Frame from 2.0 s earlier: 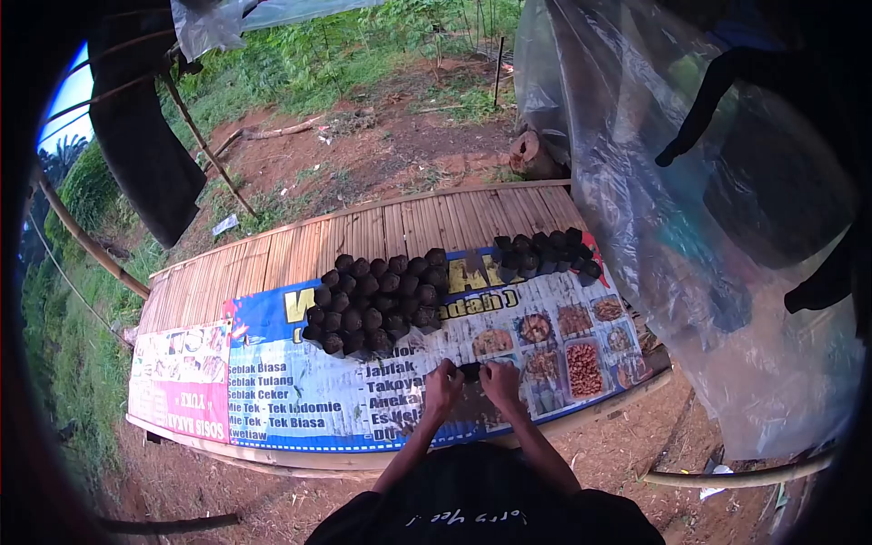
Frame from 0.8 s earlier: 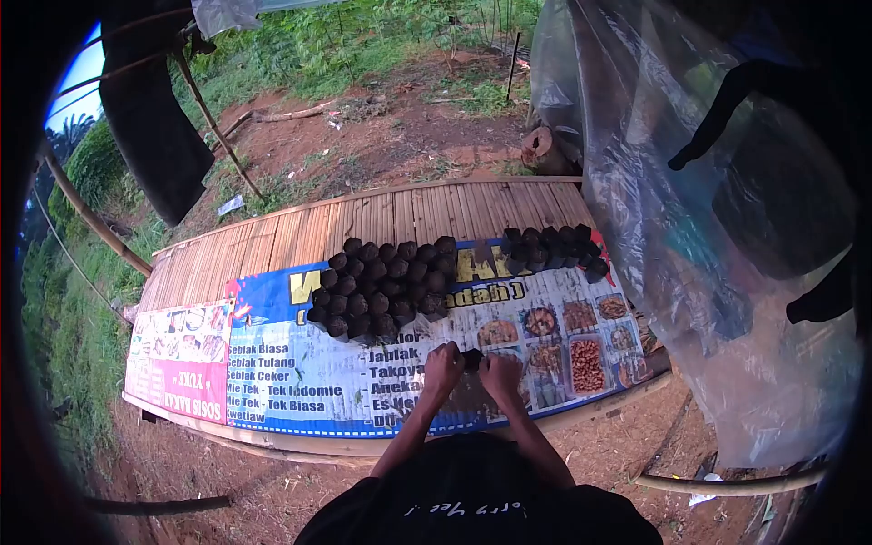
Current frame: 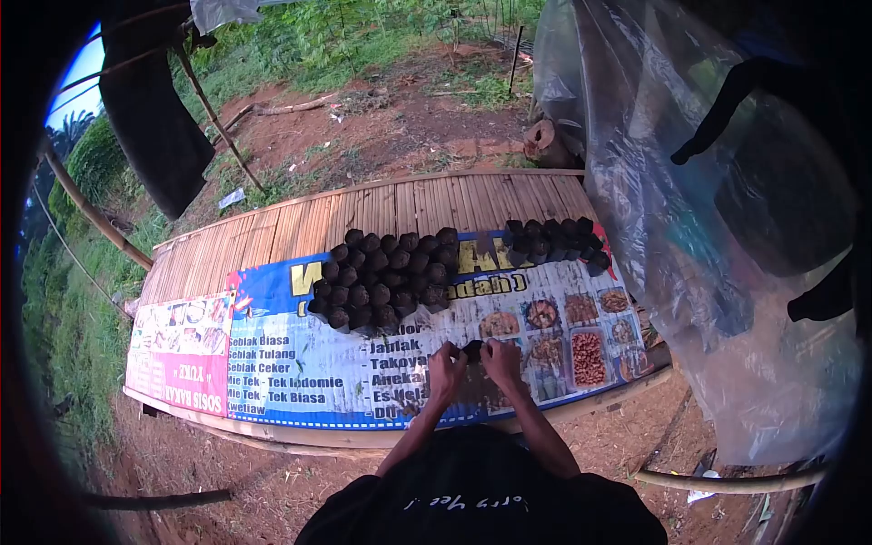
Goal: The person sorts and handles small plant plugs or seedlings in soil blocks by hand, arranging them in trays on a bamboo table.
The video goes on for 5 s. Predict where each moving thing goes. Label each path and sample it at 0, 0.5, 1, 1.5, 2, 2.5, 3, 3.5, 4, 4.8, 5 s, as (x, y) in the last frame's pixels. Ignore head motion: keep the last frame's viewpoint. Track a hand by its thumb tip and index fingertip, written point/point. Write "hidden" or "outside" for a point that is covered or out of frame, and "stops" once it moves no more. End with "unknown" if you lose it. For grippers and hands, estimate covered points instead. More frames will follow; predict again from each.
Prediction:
right hand: (483, 347)/(489, 351) (479, 352)/(490, 360) (486, 349)/(489, 354) (489, 351)/(494, 357) (489, 357)/(493, 361) (480, 364)/(488, 370) (486, 365)/(492, 368) (483, 362)/(493, 367) (489, 361)/(494, 363) (483, 370)/(495, 368) (490, 362)/(498, 362)

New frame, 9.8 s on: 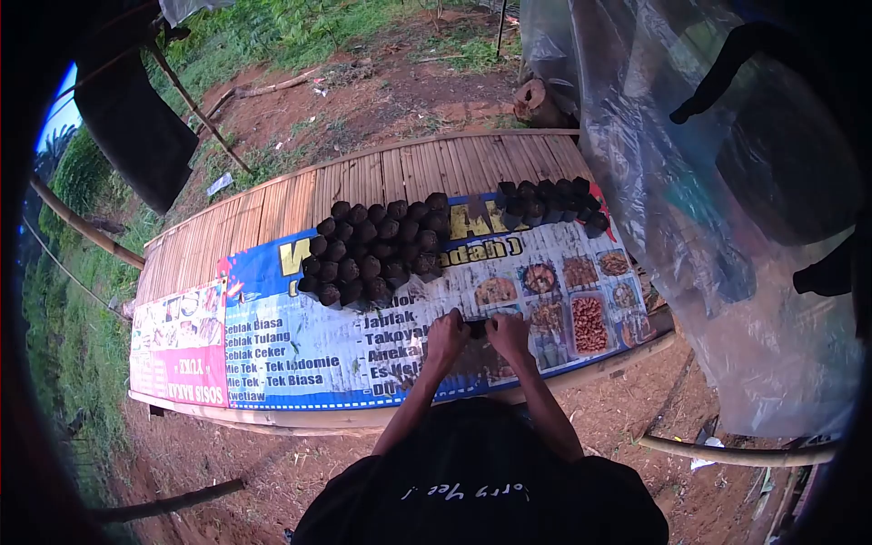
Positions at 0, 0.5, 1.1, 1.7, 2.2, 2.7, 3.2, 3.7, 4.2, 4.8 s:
right hand: (488, 321)/(495, 325) (482, 322)/(490, 326) (485, 333)/(494, 334) (485, 334)/(492, 336) (484, 341)/(493, 345) (489, 327)/(495, 331) (485, 328)/(495, 335) (491, 324)/(496, 328) (490, 322)/(497, 326) (489, 333)/(498, 334)

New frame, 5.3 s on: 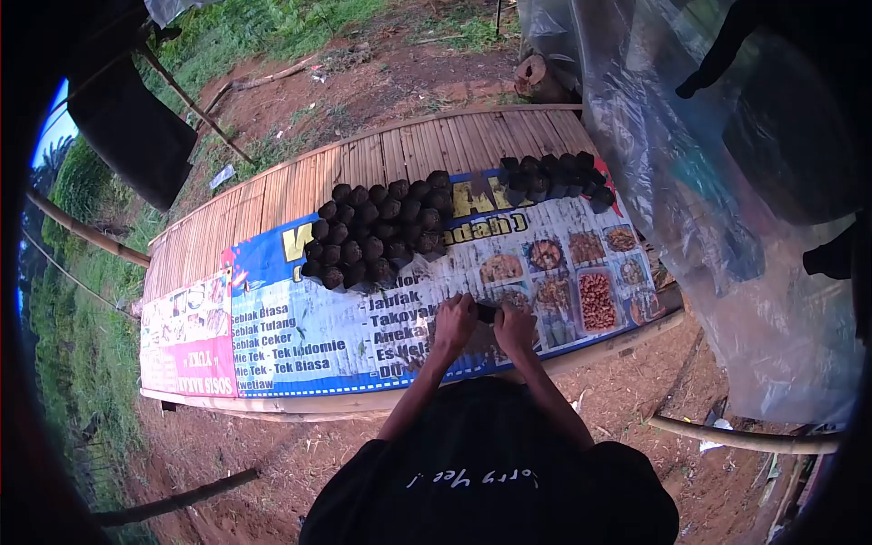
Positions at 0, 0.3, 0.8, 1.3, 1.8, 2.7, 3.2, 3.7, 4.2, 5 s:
right hand: (499, 312)/(502, 309) (498, 314)/(502, 313) (498, 315)/(503, 318) (497, 314)/(503, 318) (484, 331)/(499, 336) (498, 310)/(505, 310) (501, 299)/(509, 306) (496, 317)/(501, 319) (493, 326)/(501, 328) (490, 331)/(500, 335)

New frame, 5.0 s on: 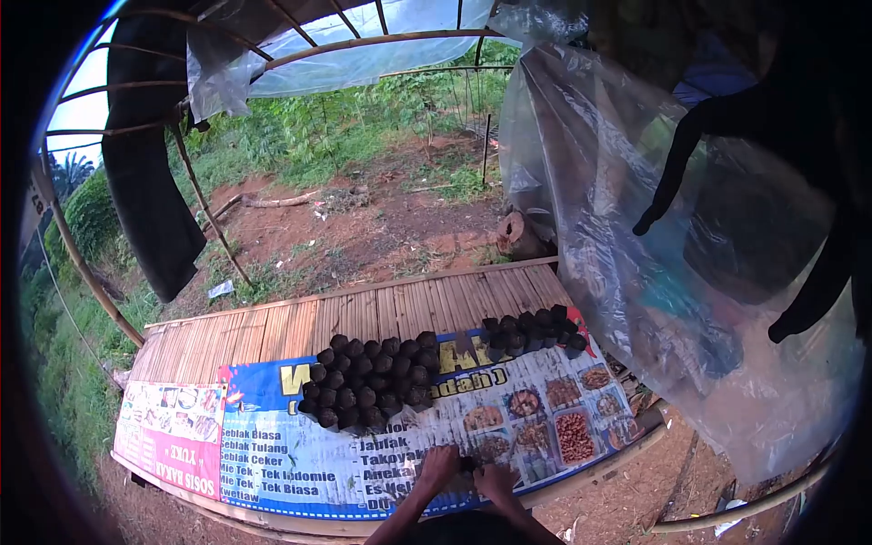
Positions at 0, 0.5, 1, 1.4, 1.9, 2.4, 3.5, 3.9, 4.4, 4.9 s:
right hand: (474, 470)/(483, 474) (480, 458)/(487, 459) (473, 461)/(484, 461) (482, 457)/(487, 458) (475, 447)/(479, 446) (473, 455)/(486, 448) (470, 449)/(477, 447) (475, 459)/(485, 457) stops

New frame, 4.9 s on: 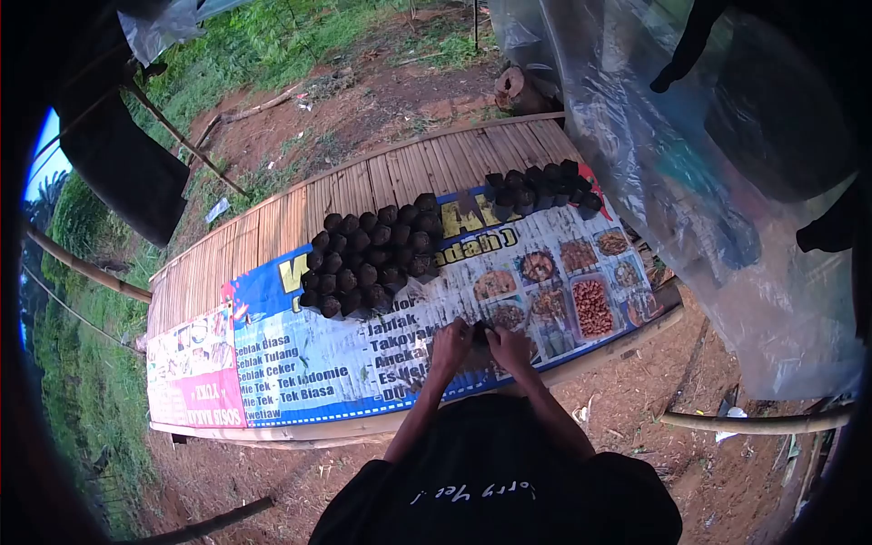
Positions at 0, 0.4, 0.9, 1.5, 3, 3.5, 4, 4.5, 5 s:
small black soil-filled seedling bag: (480, 334) (484, 335) (534, 285) (572, 226) (570, 214) stops
small black soil-filled seedling bag: (424, 267) (424, 267) (424, 267) (424, 267) (424, 267) (424, 267) (424, 267) (432, 281) (474, 332)
left hand: (466, 328)/(463, 329) (475, 344)/(469, 333) (524, 301)/(520, 281) (566, 241)/(562, 226) (460, 342)/(451, 329) (413, 357)/(407, 347) (401, 349)/(399, 339) (413, 353)/(409, 342) (459, 333)/(453, 325)
right hand: (492, 330)/(498, 332) (493, 347)/(498, 322) (537, 300)/(543, 280) (574, 242)/(580, 226) (503, 340)/(501, 335) (447, 328)/(451, 316) (421, 265)/(440, 267) (442, 279)/(446, 282) (488, 330)/(491, 331)

